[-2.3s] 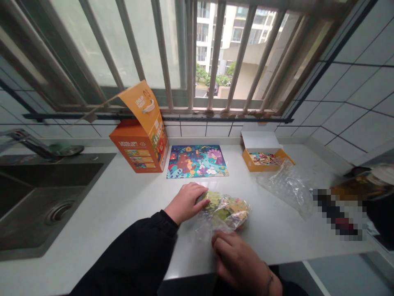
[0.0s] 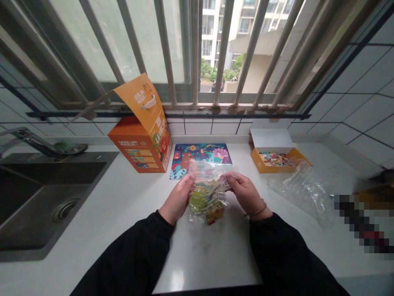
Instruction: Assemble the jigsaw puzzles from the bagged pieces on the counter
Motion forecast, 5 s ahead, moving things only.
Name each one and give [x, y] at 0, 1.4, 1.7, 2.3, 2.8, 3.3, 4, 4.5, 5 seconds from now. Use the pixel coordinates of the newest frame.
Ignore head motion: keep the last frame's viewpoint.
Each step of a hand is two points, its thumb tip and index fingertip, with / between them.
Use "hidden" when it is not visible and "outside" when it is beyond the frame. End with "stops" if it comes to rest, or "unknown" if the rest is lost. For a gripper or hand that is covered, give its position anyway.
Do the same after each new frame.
clear plastic zip bag: [209, 189] [214, 175] [224, 167] [243, 157] [250, 148] stops
bunch of green-backed jigsaw pieces: [208, 199] [210, 210] [207, 222] [205, 221] stops
red-orange and yellow jigsaw piece: hidden hidden hidden hidden hidden [207, 192] [200, 183] [201, 185] [202, 187]
orange jigsaw piece: hidden hidden [220, 203] [220, 203] [220, 203] [220, 203] [220, 201] [221, 196] [221, 189]
left hand: [195, 176]/[203, 177] [199, 179]/[204, 181] [197, 178]/[206, 178] [214, 199]/[213, 189] [211, 197]/[211, 189] [205, 184]/[206, 192] [198, 180]/[196, 179] [203, 184]/[200, 179] [202, 182]/[201, 178]
right hand: [227, 177]/[221, 178] [227, 177]/[217, 180] [240, 172]/[228, 173] [258, 162]/[249, 167] [228, 174]/[224, 173] [213, 192]/[213, 193] [211, 221]/[202, 193] [220, 211]/[216, 187] [217, 190]/[222, 191]

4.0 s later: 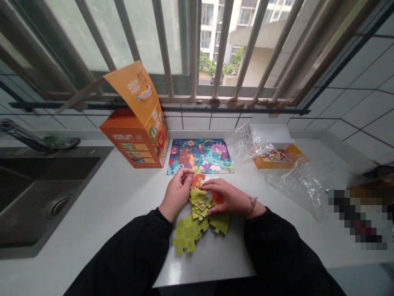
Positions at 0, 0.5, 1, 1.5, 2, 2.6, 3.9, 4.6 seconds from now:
orange jigsaw piece: [217, 197] [218, 191] [218, 184] [207, 193] [207, 193] [210, 191] [208, 192] [216, 179]
right hand: [208, 217]/[199, 189] [217, 206]/[213, 183] [214, 185]/[219, 186] [204, 194]/[210, 194] [203, 197]/[210, 193] [205, 198]/[207, 193] [203, 200]/[203, 197] [214, 180]/[213, 184]

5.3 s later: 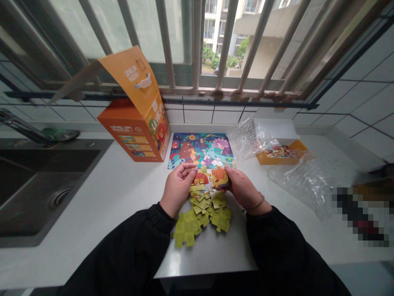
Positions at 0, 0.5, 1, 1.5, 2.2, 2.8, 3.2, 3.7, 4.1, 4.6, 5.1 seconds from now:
bunch of green-backed jigsaw pieces: [202, 214] [202, 214] [202, 214] [202, 214] [202, 214] [202, 214] [202, 214] [200, 210] [196, 200] [197, 208] [201, 213]
red-orange and yellow jigsaw piece: [200, 177] [200, 176] [199, 176] [199, 175] [199, 176] [210, 179] [242, 175] [244, 178] stops
orange jigsaw piece: [219, 176] [227, 175] [241, 177] hidden hidden [245, 172] hidden hidden hidden hidden hidden
orange and lilac jigsaw piece: hidden [220, 183] [220, 183] [221, 183] [229, 182] [229, 185] stops
left hand: [200, 170]/[196, 168] [199, 169]/[195, 168] [196, 169]/[193, 168] [197, 168]/[193, 167] [198, 171]/[194, 166] [211, 183]/[208, 171] [206, 188]/[206, 175] [193, 265]/[198, 199] [199, 233]/[199, 181] [199, 233]/[201, 194] [197, 229]/[203, 200]
right hand: [223, 165]/[216, 175] [228, 168]/[225, 174] [238, 172]/[240, 169] [223, 187]/[226, 180] [231, 182]/[225, 179] [217, 179]/[215, 175] [247, 173]/[245, 168] [213, 249]/[208, 197] [198, 228]/[195, 185] [198, 228]/[195, 199] [201, 234]/[198, 201]

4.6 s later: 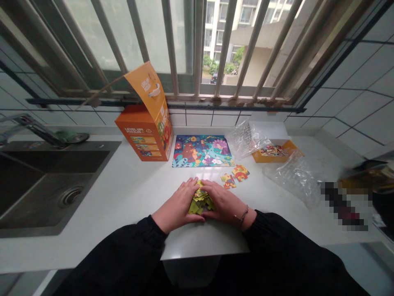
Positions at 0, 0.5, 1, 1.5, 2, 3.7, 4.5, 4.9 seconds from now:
bunch of green-backed jigsaw pieces: [200, 199] [203, 203] [205, 198] [206, 178] [203, 181] [196, 191] stops
yellow patterned jigsaw piece: hidden hidden hidden [220, 206] [220, 206] [224, 207] [242, 202] [238, 198]
yellow and red jigsaw piece: hidden hidden hidden hidden hidden [164, 200] [123, 188] [123, 187]
left hand: [202, 221]/[203, 187] [200, 218]/[205, 191] [198, 208]/[205, 188] [198, 204]/[193, 175] [193, 207]/[190, 194] [157, 211]/[154, 199] [123, 195]/[115, 189] [142, 206]/[141, 199]
right hand: [201, 216]/[199, 191] [204, 221]/[201, 193] [210, 198]/[201, 192] [206, 182]/[208, 178] [202, 173]/[209, 175] [228, 217]/[228, 207] [249, 208]/[249, 208] [244, 209]/[246, 208]

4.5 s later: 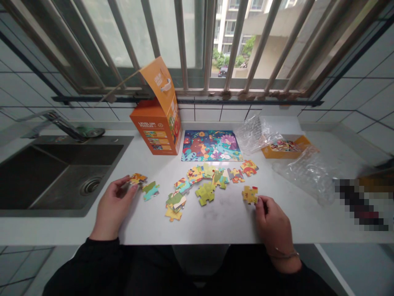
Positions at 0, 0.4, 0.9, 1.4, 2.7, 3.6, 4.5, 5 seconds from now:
olive and cream jigsaw piece: [176, 200] [176, 200] [181, 201] [171, 192] [175, 171] hidden [180, 169] [180, 169]
yellow jigsaw piece with green plant: hidden hidden hidden hidden hidden hidden [215, 231] [221, 220]
yellow jigsaw piece with red corner: hidden hidden hidden hidden hidden [194, 174] [208, 226] [194, 217]
left hand: [137, 184]/[129, 179] [154, 194]/[153, 188] [183, 211]/[182, 195] [174, 194]/[168, 188] [176, 169]/[171, 164] [196, 182]/[197, 168] [213, 241]/[216, 233] [197, 235]/[199, 228]
right hand: [257, 200]/[257, 201] [252, 202]/[253, 200] [224, 209]/[222, 198] [206, 201]/[206, 194] [209, 199]/[212, 196] [212, 186]/[211, 179] [220, 225]/[220, 235] [231, 213]/[226, 207]

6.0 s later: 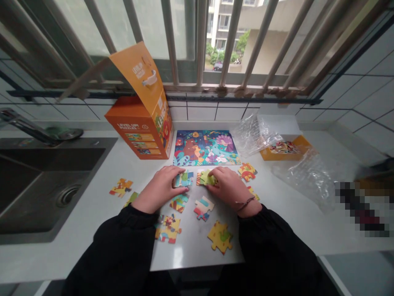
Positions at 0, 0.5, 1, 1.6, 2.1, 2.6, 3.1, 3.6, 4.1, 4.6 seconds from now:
bunch of green-backed jigsaw pieces: [207, 178] [213, 176] [211, 181] [212, 180] [226, 188] [226, 188] [234, 191] [231, 195] [232, 196] [227, 197]
light blue and yellow jigsaw piece: hidden hidden [213, 186] [196, 228] stops
green jigsaw piece with cream edge: hidden hidden [212, 175] [213, 180] [209, 179] [223, 169] [218, 172] stops
left hand: [188, 189]/[187, 173] [195, 195]/[196, 178] [187, 181]/[186, 171] [196, 189]/[198, 181] [194, 186]/[195, 183] [195, 187]/[203, 182] [197, 187]/[202, 179] [199, 187]/[197, 189] [199, 190]/[200, 190] [190, 195]/[199, 192]
right hand: [210, 185]/[212, 180] [217, 180]/[219, 176] [216, 178]/[221, 189] [214, 187]/[213, 177] [217, 179]/[218, 175] [230, 168]/[233, 167] [231, 193]/[235, 182] [230, 199]/[231, 186] [244, 196]/[248, 187] [227, 202]/[228, 196]

